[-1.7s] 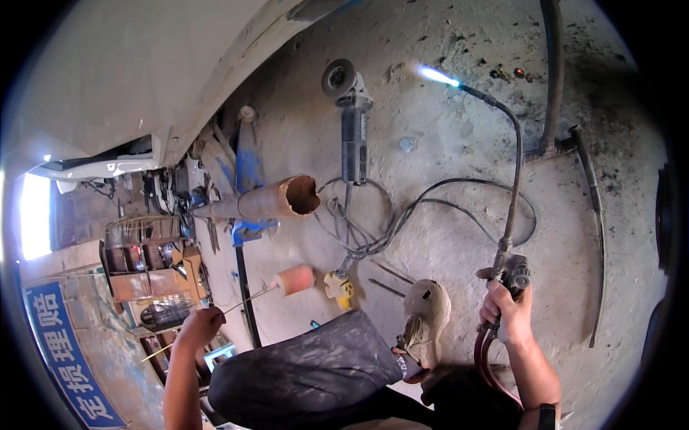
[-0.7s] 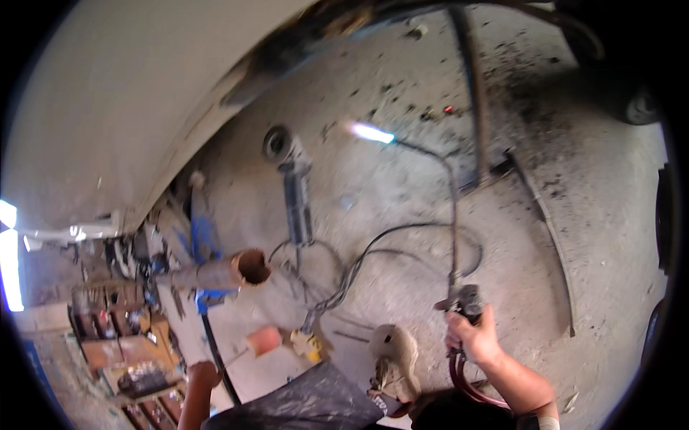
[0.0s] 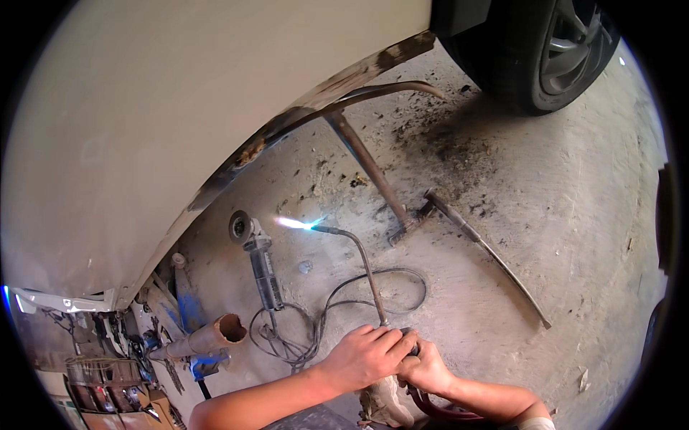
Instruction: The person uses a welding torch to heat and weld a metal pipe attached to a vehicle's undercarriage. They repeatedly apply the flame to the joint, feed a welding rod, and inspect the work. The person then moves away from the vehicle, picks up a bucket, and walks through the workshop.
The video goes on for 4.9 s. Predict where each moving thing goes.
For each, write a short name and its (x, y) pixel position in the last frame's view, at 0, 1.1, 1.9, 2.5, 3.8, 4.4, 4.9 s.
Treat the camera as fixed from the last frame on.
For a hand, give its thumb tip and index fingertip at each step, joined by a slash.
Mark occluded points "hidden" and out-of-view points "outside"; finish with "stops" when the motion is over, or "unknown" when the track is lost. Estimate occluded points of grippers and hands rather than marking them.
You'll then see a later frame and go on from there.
gas welding torch: (381, 314) (381, 317) (375, 320) (405, 309) (412, 294) (406, 300) (387, 303)
thin brass welding rod: hidden hidden hidden (210, 428) outside (288, 343) (287, 302)
left hand: (409, 359)/(413, 332) (403, 357)/(412, 331) (396, 358)/(406, 331) (210, 389)/(206, 390) outside (260, 387)/(267, 391) (278, 332)/(283, 341)
right hand: (390, 361)/(396, 351) (387, 363)/(398, 361) (388, 364)/(395, 365) (409, 346)/(402, 338) (415, 331)/(408, 325) (409, 338)/(410, 337) (396, 345)/(398, 349)

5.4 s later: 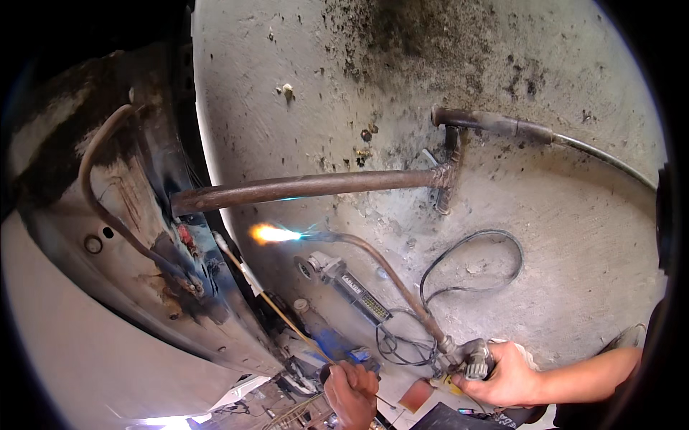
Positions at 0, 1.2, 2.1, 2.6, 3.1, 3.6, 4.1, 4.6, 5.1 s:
gas welding torch: (428, 322) (336, 343) (334, 341) (333, 340) (336, 336) stops
thin brass welding rod: (298, 331) (271, 335) stops
left hand: (332, 361)/(349, 377) (323, 363)/(342, 377) (317, 364)/(343, 379) (317, 362)/(344, 376) (317, 360)/(343, 376) (318, 361)/(343, 377) (319, 360)/(344, 376) (316, 359)/(340, 375) (312, 358)/(339, 374)
right hand: (456, 380)/(456, 368) (389, 394)/(381, 372) (391, 392)/(377, 365) (392, 389)/(374, 366) (395, 389)/(379, 366) (396, 387)/(385, 368) stops

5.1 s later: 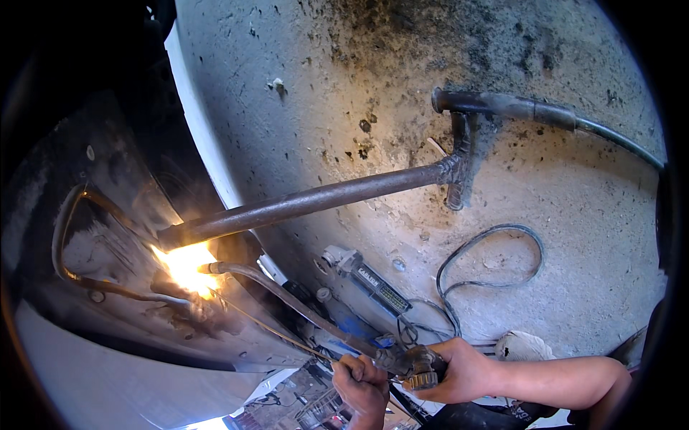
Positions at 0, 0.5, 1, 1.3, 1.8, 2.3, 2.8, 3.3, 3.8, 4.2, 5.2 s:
gas welding torch: (354, 342) (355, 341) (354, 342) (354, 342) (352, 341) (352, 339) (430, 304) (427, 307) (432, 309) (485, 272) (476, 280)
thin brass welding rod: (285, 339) (285, 337) (285, 338) (285, 336) (285, 335) (284, 335) (302, 332) (297, 332) (306, 335) (368, 345) outside
left hand: (330, 360)/(357, 375) (329, 359)/(354, 374) (327, 359)/(353, 373) (326, 358)/(352, 372) (325, 357)/(352, 370) (324, 356)/(351, 372) (345, 355)/(367, 374) (343, 357)/(362, 376) (346, 366)/(365, 383) (360, 398)/(366, 413) outside
right hand: (412, 391)/(402, 373) (411, 391)/(401, 372) (409, 391)/(401, 372) (409, 390)/(402, 372) (408, 390)/(398, 369) (409, 390)/(401, 369) (444, 358)/(447, 352) (445, 360)/(446, 354) (450, 362)/(450, 358) (474, 339)/(476, 341) (485, 324)/(482, 321)

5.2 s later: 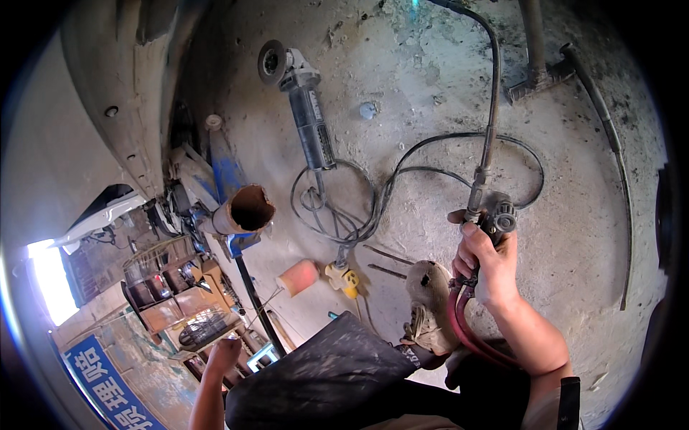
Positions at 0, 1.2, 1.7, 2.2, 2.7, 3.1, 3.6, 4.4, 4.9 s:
gas welding torch: (482, 174) (495, 173) (478, 179) (476, 171) (462, 173) (458, 171) (448, 174) (426, 194) (389, 150)
thin brass welding rod: (245, 327) (247, 319) (260, 298) (260, 297) (260, 296) (260, 296) (224, 275) (213, 133) (230, 68)
left hand: (236, 340)/(234, 350) (243, 325)/(238, 332) (256, 301)/(255, 300) (257, 303)/(255, 301) (245, 301)/(247, 298) (214, 315)/(217, 310) (188, 320)/(193, 315) (239, 200)/(254, 226) (278, 152)/(291, 207)
right hand: (468, 223)/(455, 221) (476, 224)/(465, 219) (464, 234)/(456, 235) (463, 235)/(457, 238) (455, 241)/(455, 249) (456, 241)/(451, 242) (462, 251)/(457, 251) (448, 284)/(445, 266) (441, 274)/(441, 242)

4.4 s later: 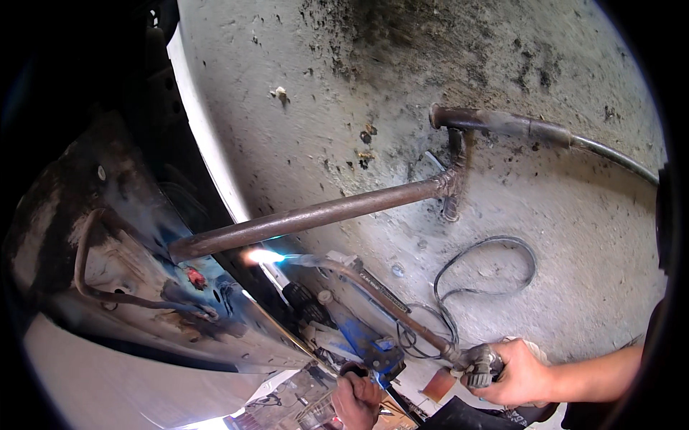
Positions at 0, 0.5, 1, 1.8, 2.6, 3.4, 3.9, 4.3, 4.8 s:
gas welding torch: (428, 336) (360, 356) (357, 347) (355, 343) (354, 343) (355, 342) stops
thin brass welding rod: (307, 348) (286, 340) (284, 338) stops
left hand: (338, 375)/(353, 385) (327, 366)/(349, 381) (323, 363)/(346, 378) (325, 358)/(344, 375) stops
right hand: (464, 387)/(466, 372) (416, 400)/(423, 378) (420, 394)/(423, 373) (418, 394)/(417, 370) (418, 393)/(414, 367) (418, 390)/(413, 366) (416, 389)/(414, 367) (420, 385)/(407, 359) (424, 379)/(412, 360)

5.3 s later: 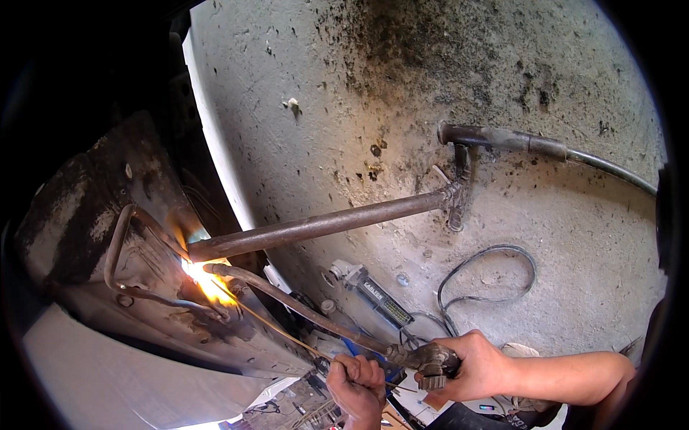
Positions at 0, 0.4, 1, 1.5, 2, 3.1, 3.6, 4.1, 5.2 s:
gas welding torch: (365, 341) (364, 341) (364, 340) (366, 341) (365, 343) (366, 342) (366, 341) (380, 345) (366, 344)
right hand: (427, 382)/(415, 361) (428, 381)/(416, 362) (427, 382)/(415, 360) (428, 382)/(414, 360) (428, 381)/(412, 361) (427, 384)/(411, 359) (427, 384)/(412, 358) (430, 393)/(433, 375) (420, 394)/(409, 362)

